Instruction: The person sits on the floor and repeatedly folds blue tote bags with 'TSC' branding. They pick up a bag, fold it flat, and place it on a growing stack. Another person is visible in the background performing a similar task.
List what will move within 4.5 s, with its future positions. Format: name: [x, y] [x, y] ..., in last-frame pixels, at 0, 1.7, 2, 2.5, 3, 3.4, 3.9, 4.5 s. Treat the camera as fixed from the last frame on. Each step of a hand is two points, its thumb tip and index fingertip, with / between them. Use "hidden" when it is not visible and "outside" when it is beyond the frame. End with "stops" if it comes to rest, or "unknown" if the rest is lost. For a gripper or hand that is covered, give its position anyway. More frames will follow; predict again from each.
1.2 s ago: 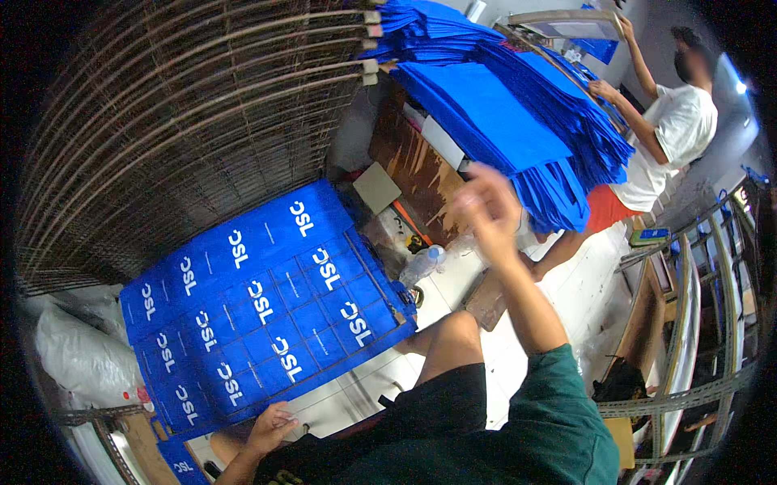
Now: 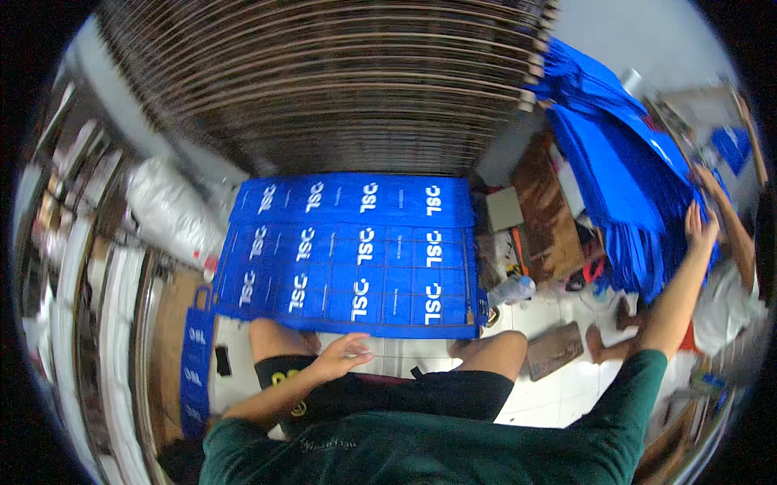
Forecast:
blue tote bag with white logo: [659, 148] [355, 294] [266, 280] [236, 232] [238, 250] [246, 253] stops
left hand: [369, 358]/[367, 339] [314, 267]/[341, 268] [241, 270]/[260, 267] [208, 224]/[210, 222] [226, 268]/[213, 271] [236, 276]/[221, 278] stops
right hand: [710, 206]/[703, 205] [460, 269]/[440, 282] [394, 263]/[371, 278] [308, 221]/[310, 223] [303, 247]/[311, 242] [312, 252]/[325, 242] stops

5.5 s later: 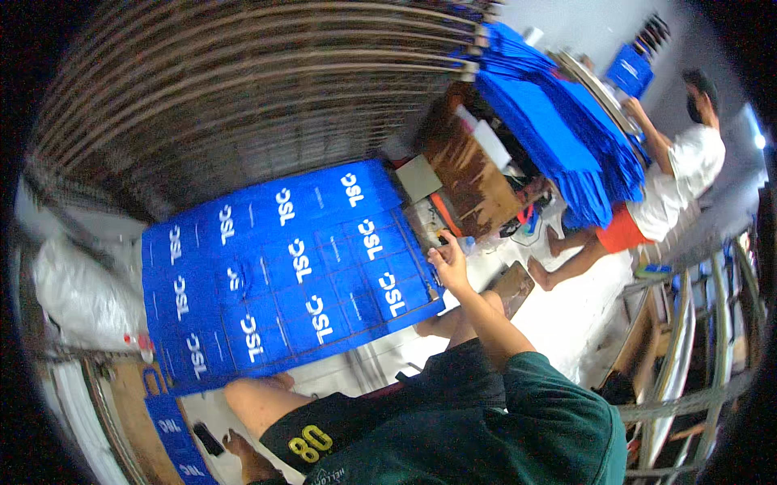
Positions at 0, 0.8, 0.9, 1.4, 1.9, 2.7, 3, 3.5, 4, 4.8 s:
blue tote bag with white logo: hidden hidden hidden hidden [599, 112] [588, 108] [598, 113] [619, 108] [504, 248] [330, 343]
left hand: [228, 427]/[224, 432] [371, 366]/[362, 345] [366, 373]/[354, 356] [335, 366]/[322, 350] [329, 370]/[315, 357] [336, 370]/[322, 358] [343, 366]/[330, 354] [376, 352]/[365, 336] [322, 264]/[374, 259] [252, 365]/[224, 339]
right hand: [433, 251]/[441, 232] [475, 301]/[476, 298] [485, 294]/[489, 297] [619, 185]/[628, 186] [628, 138]/[636, 135] [609, 133]/[611, 131] [618, 135]/[616, 136] [654, 109]/[652, 96] [582, 254]/[572, 241] [475, 354]/[454, 336]

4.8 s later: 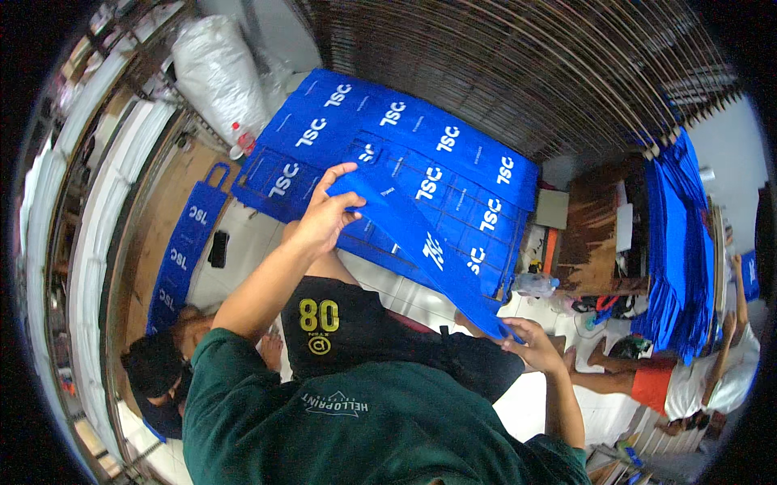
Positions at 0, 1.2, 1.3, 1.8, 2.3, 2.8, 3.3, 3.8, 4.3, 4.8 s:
blue tote bag with white logo: [422, 242] [369, 163] [368, 162] [370, 160] [368, 158] stops
blue tote bag with white logo: hidden hidden hidden hidden hidden hidden [709, 267] [711, 260] [692, 254] [577, 280]
left hand: [362, 200]/[356, 167] [317, 170]/[309, 162] [316, 171]/[308, 163] [317, 169]/[308, 161] [314, 166]/[300, 156] [256, 204]/[249, 201] [236, 218]/[223, 217] [255, 191]/[241, 185] [543, 230]/[541, 226] [464, 235]/[471, 216]
right hand: [505, 348]/[504, 321] [438, 198]/[437, 193] [439, 198]/[438, 193] [439, 195]/[439, 193] [436, 212]/[434, 200] [638, 268]/[643, 265] [717, 306]/[721, 307] [714, 311]/[719, 305] [718, 338]/[728, 320] [612, 304]/[614, 281]

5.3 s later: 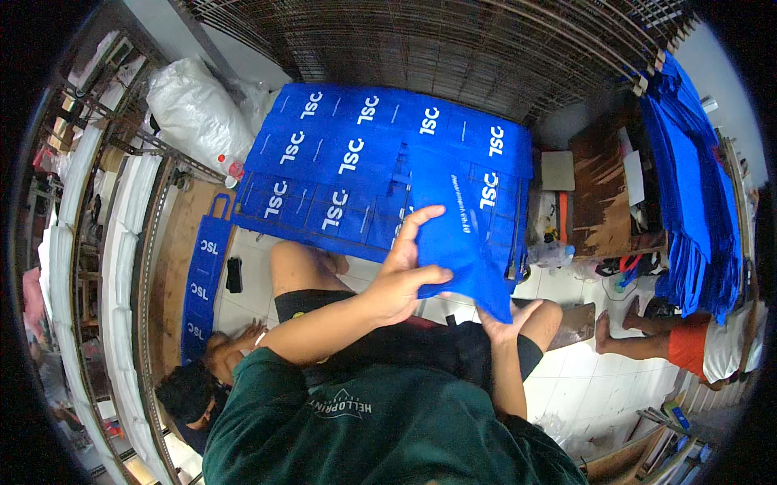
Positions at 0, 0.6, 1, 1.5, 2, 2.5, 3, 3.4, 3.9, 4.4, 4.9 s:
blue tote bag with white logo: [461, 230] [427, 228] [422, 165] [417, 176] [417, 174] [417, 174] [419, 168] stops
blue tote bag with white logo: hidden hidden hidden hidden hidden hidden hidden [732, 208] [723, 199] [744, 206] [564, 287]
left hand: [448, 278]/[440, 208] [363, 213]/[360, 185] [365, 172]/[364, 160] [362, 193]/[361, 183] [362, 191]/[358, 181] [361, 192]/[357, 183] [358, 191]/[354, 186] [344, 190]/[341, 181] [297, 217]/[292, 211] [472, 228]/[470, 203] [442, 199]/[498, 232]
right hand: [545, 296]/[506, 269] [494, 241]/[502, 222] [497, 191]/[499, 186] [485, 198]/[485, 198] [484, 197]/[486, 201] [487, 197]/[489, 202] [563, 206]/[583, 198] [748, 252]/[753, 248] [727, 236]/[727, 234] unknown

